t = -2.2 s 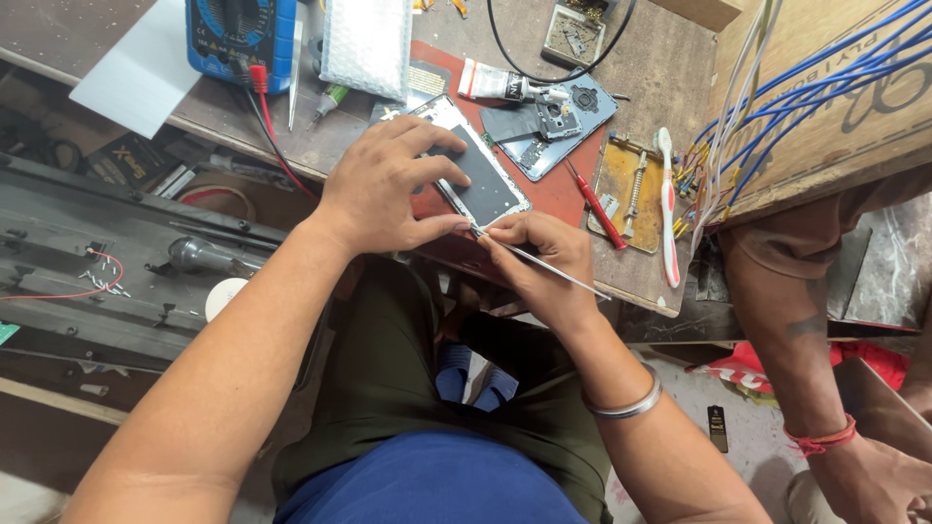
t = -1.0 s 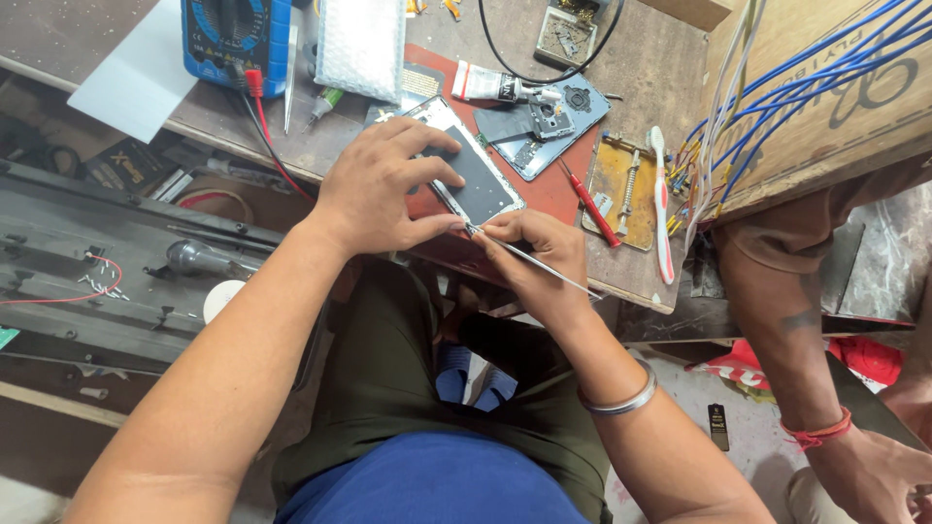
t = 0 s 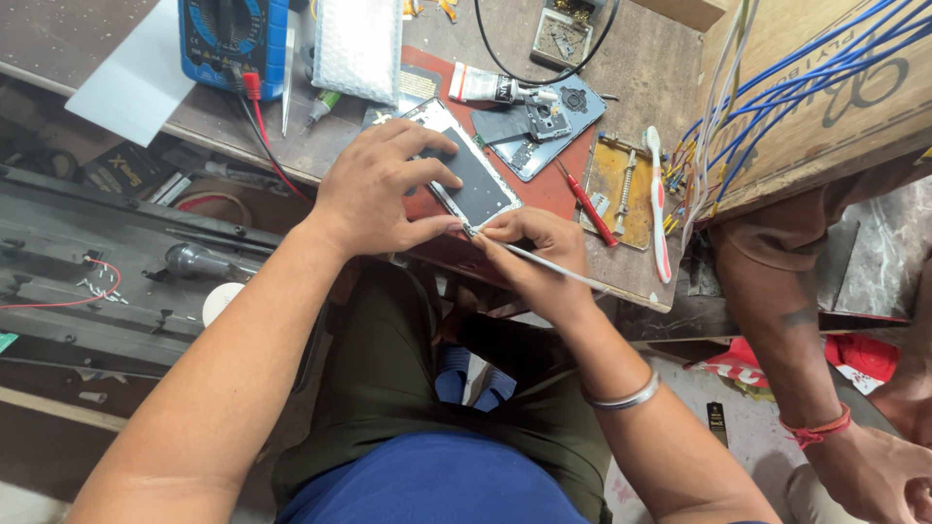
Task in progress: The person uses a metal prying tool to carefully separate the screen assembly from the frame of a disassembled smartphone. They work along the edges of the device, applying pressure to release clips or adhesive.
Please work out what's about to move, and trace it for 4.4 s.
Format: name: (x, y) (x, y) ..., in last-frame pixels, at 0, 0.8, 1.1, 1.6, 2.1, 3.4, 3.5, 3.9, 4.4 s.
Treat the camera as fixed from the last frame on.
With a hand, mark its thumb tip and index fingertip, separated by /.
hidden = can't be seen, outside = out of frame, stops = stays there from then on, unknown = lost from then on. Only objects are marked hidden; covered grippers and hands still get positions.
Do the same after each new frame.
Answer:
metal tweezers prying tool: (543, 261) (547, 260) (545, 257) (545, 261) (544, 259) (571, 255) stops
left hand: (459, 223)/(448, 188) (455, 218)/(448, 189) (455, 218)/(447, 190) (454, 218)/(446, 190) (454, 218)/(446, 189) (452, 228)/(455, 224) (451, 224)/(455, 221) (456, 233)/(455, 220) (474, 346)/(467, 335)
right hand: (480, 240)/(490, 241) (482, 238)/(490, 237) (481, 236)/(486, 234) (481, 237)/(489, 236) (480, 238)/(488, 237) (499, 220)/(510, 213) stops

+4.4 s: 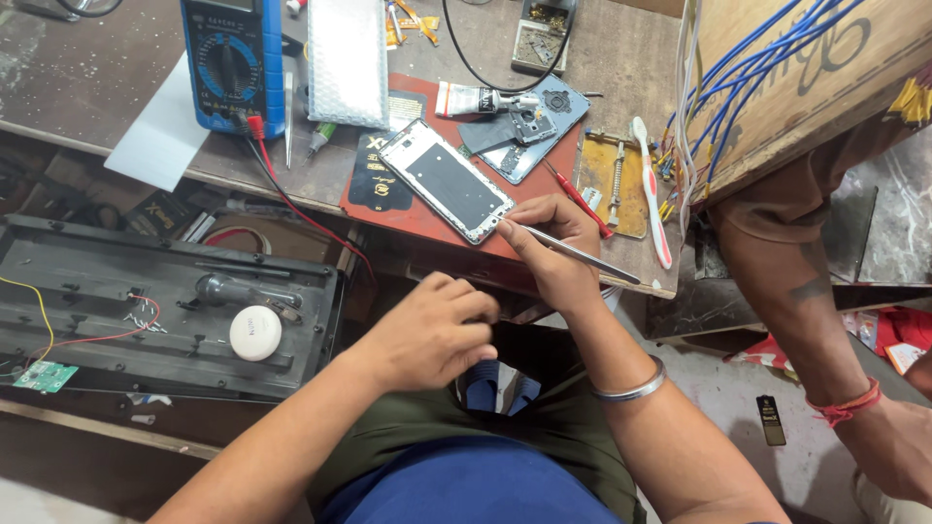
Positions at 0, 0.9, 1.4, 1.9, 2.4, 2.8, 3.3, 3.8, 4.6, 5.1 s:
metal tweezers prying tool: (571, 252) (568, 246) (549, 234) (546, 238) (551, 235) (565, 251) (561, 252) (581, 241) (603, 299) (595, 261)
left hand: (486, 348)/(478, 338) (433, 189)/(431, 175) (435, 193)/(428, 176) (442, 214)/(431, 195) (442, 213)/(430, 196) (448, 221)/(430, 198) (448, 219)/(431, 199) (447, 216)/(431, 198) (469, 315)/(450, 314) (435, 251)/(426, 226)
right hand: (503, 224)/(513, 218) (499, 229)/(506, 220) (479, 226)/(488, 220) (481, 231)/(497, 231) (486, 223)/(497, 223) (497, 248)/(509, 241) (493, 244)/(514, 244) (507, 238)/(519, 235) (537, 296)/(559, 287) (528, 245)/(541, 237)

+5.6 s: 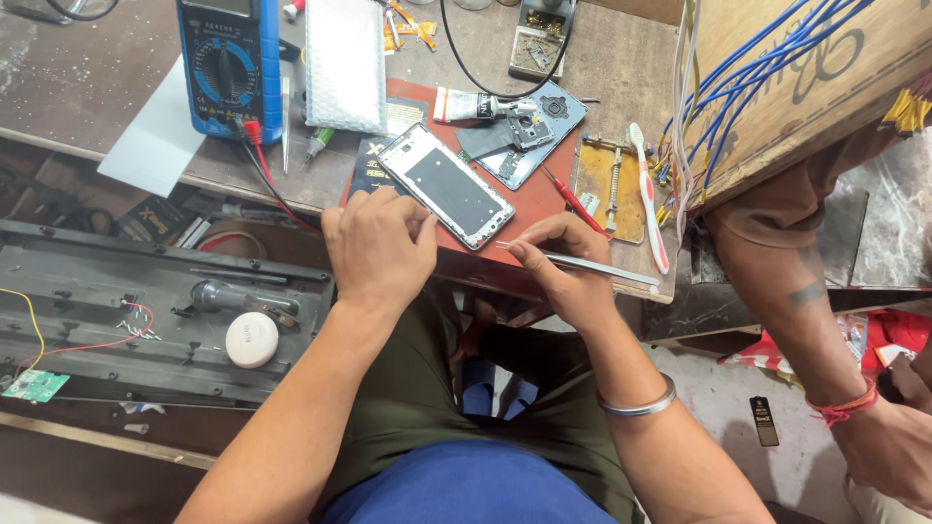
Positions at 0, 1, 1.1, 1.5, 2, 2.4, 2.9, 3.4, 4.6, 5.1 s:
metal tweezers prying tool: (581, 263) (570, 256) (566, 253) (571, 244) (569, 249) (569, 247) (567, 251) stops
left hand: (431, 219)/(420, 228) (472, 312)/(456, 302) (466, 273)/(446, 264) (469, 251)/(454, 228) (476, 220)/(470, 207) (469, 254)/(456, 246) (462, 243)/(452, 211) (466, 244)/(453, 227) stops

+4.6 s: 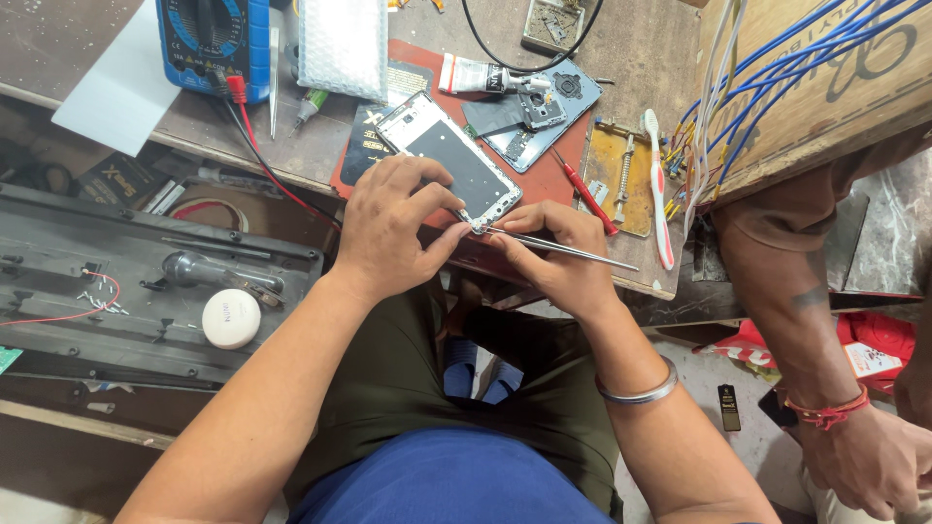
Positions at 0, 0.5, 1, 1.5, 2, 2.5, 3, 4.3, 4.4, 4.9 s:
metal tweezers prying tool: (562, 247) (562, 244) (566, 243) (567, 225) (568, 210) (569, 238) (552, 268) (555, 258) stops

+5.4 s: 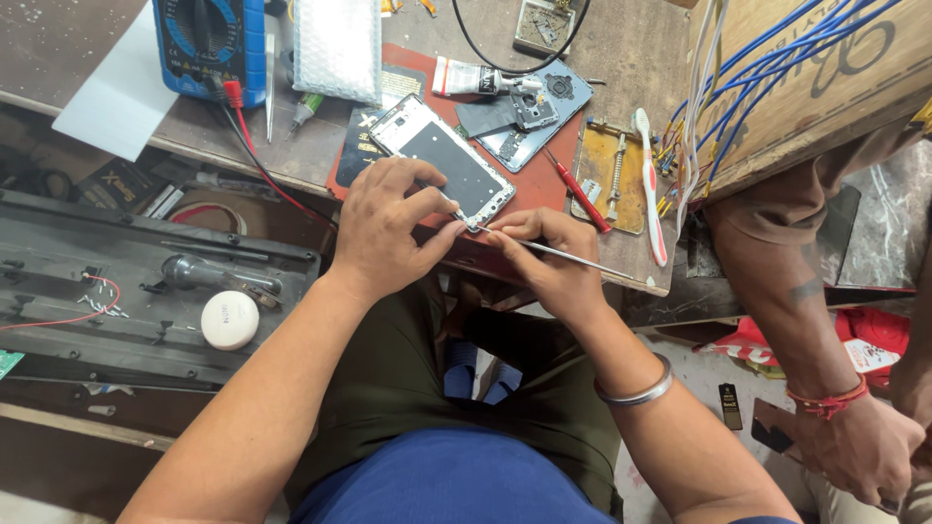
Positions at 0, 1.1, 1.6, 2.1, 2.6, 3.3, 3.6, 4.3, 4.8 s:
metal tweezers prying tool: (559, 253) (564, 272) (528, 304) (518, 310) (547, 295) (584, 293) (574, 263) (566, 240) (565, 243)
left hand: (458, 226)/(444, 214) (471, 248)/(466, 233) (389, 245)/(389, 256) (433, 299)/(432, 278) (383, 249)/(380, 253) (435, 189)/(431, 147) (453, 221)/(447, 159) (458, 225)/(456, 146) (459, 225)/(455, 150)
right hand: (494, 240)/(511, 243) (495, 261)/(515, 250) (473, 300)/(496, 295) (460, 309)/(477, 300) (485, 289)/(500, 284) (557, 271)/(513, 276) (518, 249)/(515, 233) (508, 230)/(513, 225) (505, 224)/(513, 220)

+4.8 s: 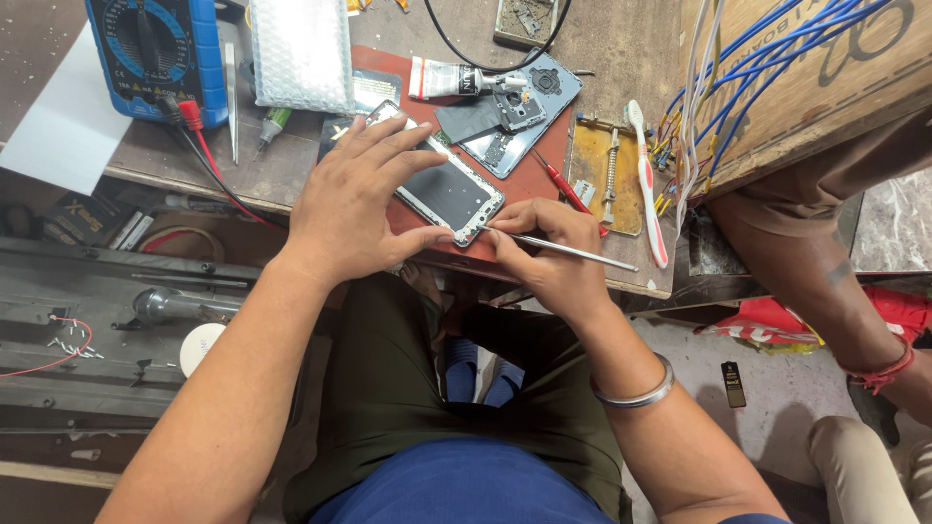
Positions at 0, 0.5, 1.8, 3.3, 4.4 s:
metal tweezers prying tool: (561, 247) (554, 250) (548, 254) (557, 201) (546, 171)
left hand: (448, 236)/(440, 157) (449, 235)/(439, 158) (406, 196)/(421, 147) (440, 206)/(414, 129) (437, 208)/(418, 152)
right hand: (497, 231)/(505, 227) (496, 228)/(503, 221) (475, 246)/(493, 246) (495, 184)/(503, 180) (480, 167)/(488, 162)

